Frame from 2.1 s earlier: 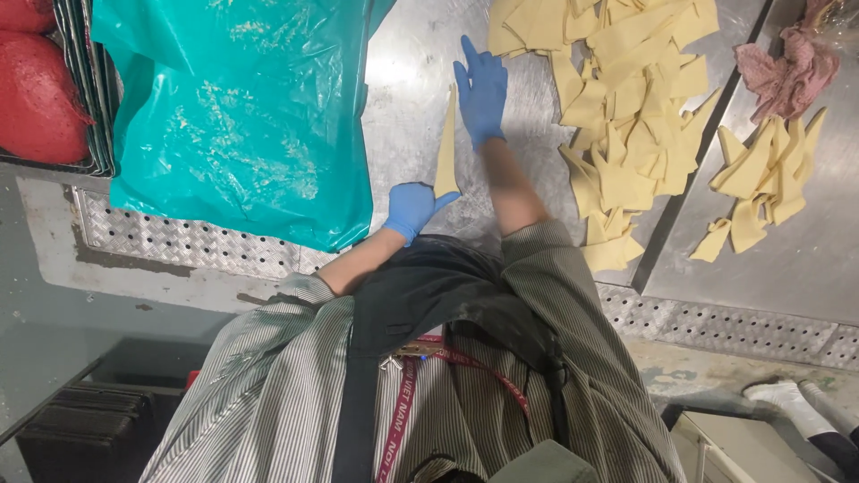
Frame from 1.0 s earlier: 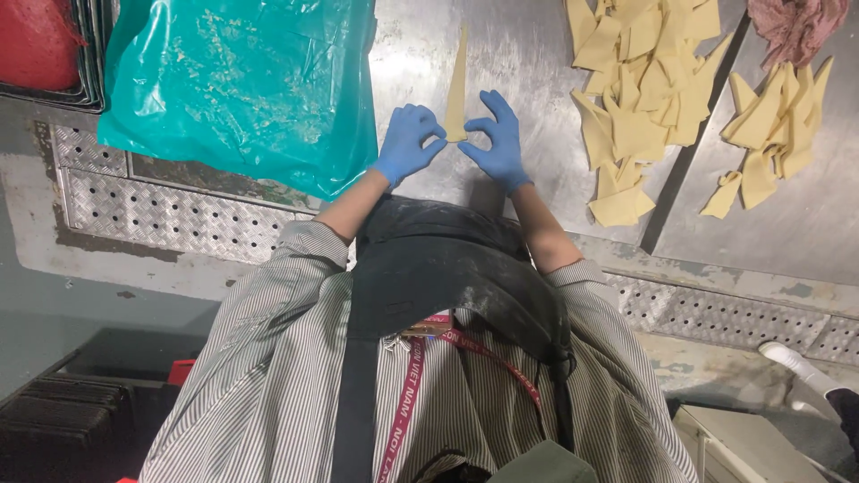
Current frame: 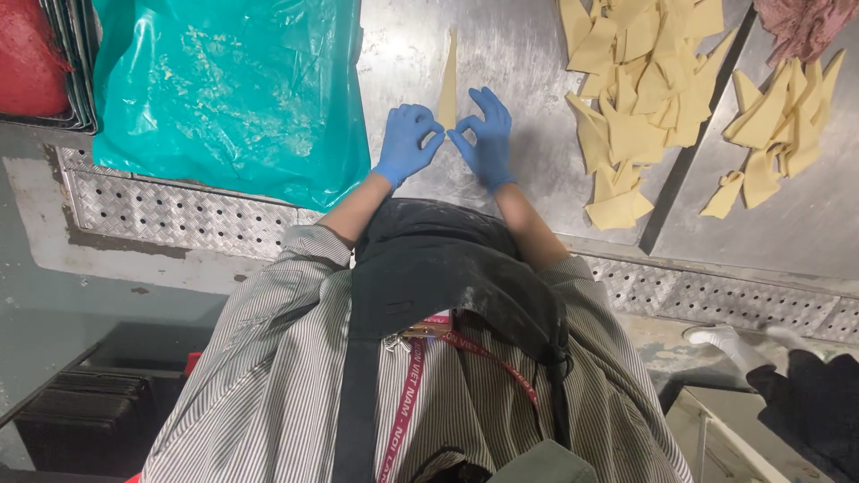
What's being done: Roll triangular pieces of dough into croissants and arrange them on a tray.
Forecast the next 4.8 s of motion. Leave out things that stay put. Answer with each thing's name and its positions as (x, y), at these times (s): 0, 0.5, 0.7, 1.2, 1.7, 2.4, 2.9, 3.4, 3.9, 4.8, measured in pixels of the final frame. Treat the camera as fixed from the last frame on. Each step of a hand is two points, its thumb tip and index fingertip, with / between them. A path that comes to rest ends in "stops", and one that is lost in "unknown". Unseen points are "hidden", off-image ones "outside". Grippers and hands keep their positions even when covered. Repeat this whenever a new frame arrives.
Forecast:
pale yellow croissant dough piece: (447, 98) (448, 100) (449, 98) (446, 91) (464, 96) (469, 91) (471, 86) (458, 82) outside outside
left hand: (442, 138)/(439, 132) (441, 137)/(442, 130) (441, 131)/(440, 124) (441, 126)/(449, 100) (458, 90)/(467, 70) (472, 109)/(478, 70) (469, 110)/(471, 71) (452, 91)/(457, 53) outside outside
right hand: (447, 135)/(458, 131) (444, 133)/(457, 125) (447, 124)/(460, 118) (477, 123)/(481, 112) (479, 103)/(477, 85) (498, 112)/(498, 101) (491, 109)/(490, 91) (480, 97)/(478, 81) (466, 63)/(486, 56) outside

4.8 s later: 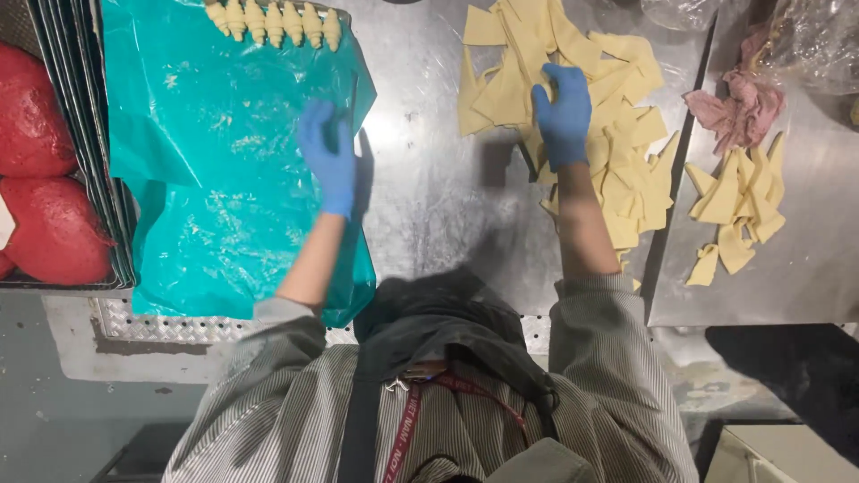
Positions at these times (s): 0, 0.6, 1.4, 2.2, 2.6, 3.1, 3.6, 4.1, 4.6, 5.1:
pale yellow croissant dough piece: hidden (577, 53) (460, 262) (452, 232) (444, 241) (432, 244) (435, 234) stops
left hand: (338, 124)/(323, 107) (417, 205)/(416, 193) (467, 281)/(469, 270) (454, 254)/(459, 246) (448, 265)/(451, 260) (441, 267)/(425, 262) (430, 269)/(425, 255) (435, 265)/(433, 259) (420, 259)/(419, 256) (422, 255)/(420, 252)
right hand: (539, 89)/(549, 72) (559, 71)/(585, 50) (460, 251)/(448, 247) (449, 184)/(454, 171) (442, 185)/(437, 175) (423, 191)/(418, 180) (450, 191)/(448, 178) (436, 264)/(439, 258) (440, 268)/(445, 256) (437, 256)/(444, 254)

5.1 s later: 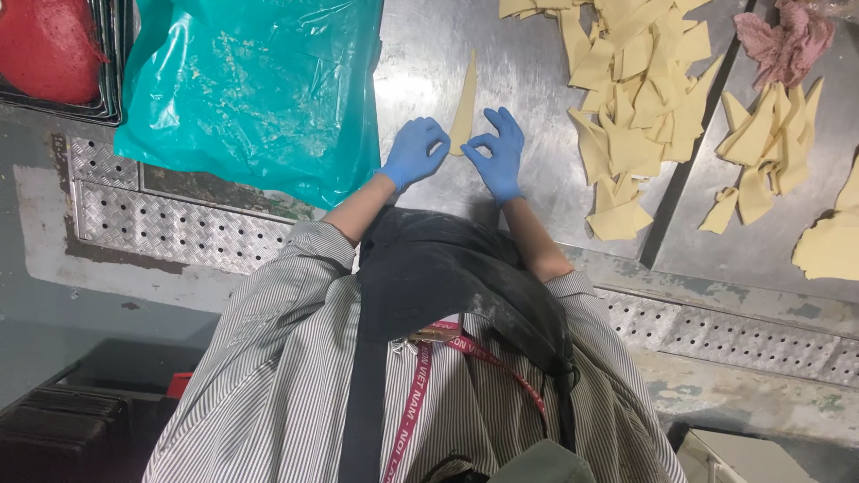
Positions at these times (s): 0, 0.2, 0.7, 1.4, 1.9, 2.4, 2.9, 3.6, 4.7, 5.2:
pale yellow croissant dough piece: (463, 118) (463, 117) (466, 108) (469, 109) (471, 110) (487, 108) (486, 105) (473, 100) (332, 14) outside
left hand: (447, 146)/(446, 143) (451, 152)/(444, 146) (456, 147)/(454, 141) (458, 143)/(459, 129) (463, 143)/(472, 129) (479, 104)/(485, 91) (483, 110)/(492, 92) (478, 117)/(477, 77) (338, 22)/(368, 2) outside
right hand: (462, 150)/(470, 150) (456, 157)/(470, 153) (460, 148)/(469, 144) (463, 147)/(470, 139) (496, 129)/(499, 116) (497, 115)/(493, 98) (505, 120)/(513, 97) (493, 112)/(511, 91) (382, 37)/outside (469, 25)/(461, 19)

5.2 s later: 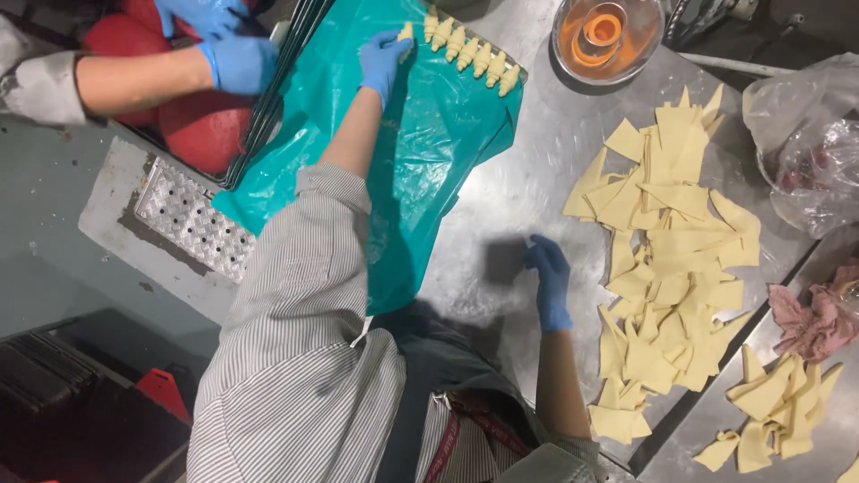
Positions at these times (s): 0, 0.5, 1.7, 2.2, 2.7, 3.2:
pale yellow croissant dough piece: (405, 38) hidden (425, 118) hidden hidden hidden
pale yellow croissant dough piece: hidden hidden (567, 306) (502, 324) (489, 328) (482, 330)
left hand: (412, 40)/(402, 28) (425, 27)/(407, 21) (504, 313)/(501, 271) (496, 347)/(502, 341) (482, 357)/(488, 353) (475, 357)/(479, 354)
right hand: (537, 250)/(531, 242) (529, 270)/(527, 266) (588, 290)/(595, 291) (502, 317)/(499, 308) (496, 300)/(494, 298) (499, 290)/(493, 289)

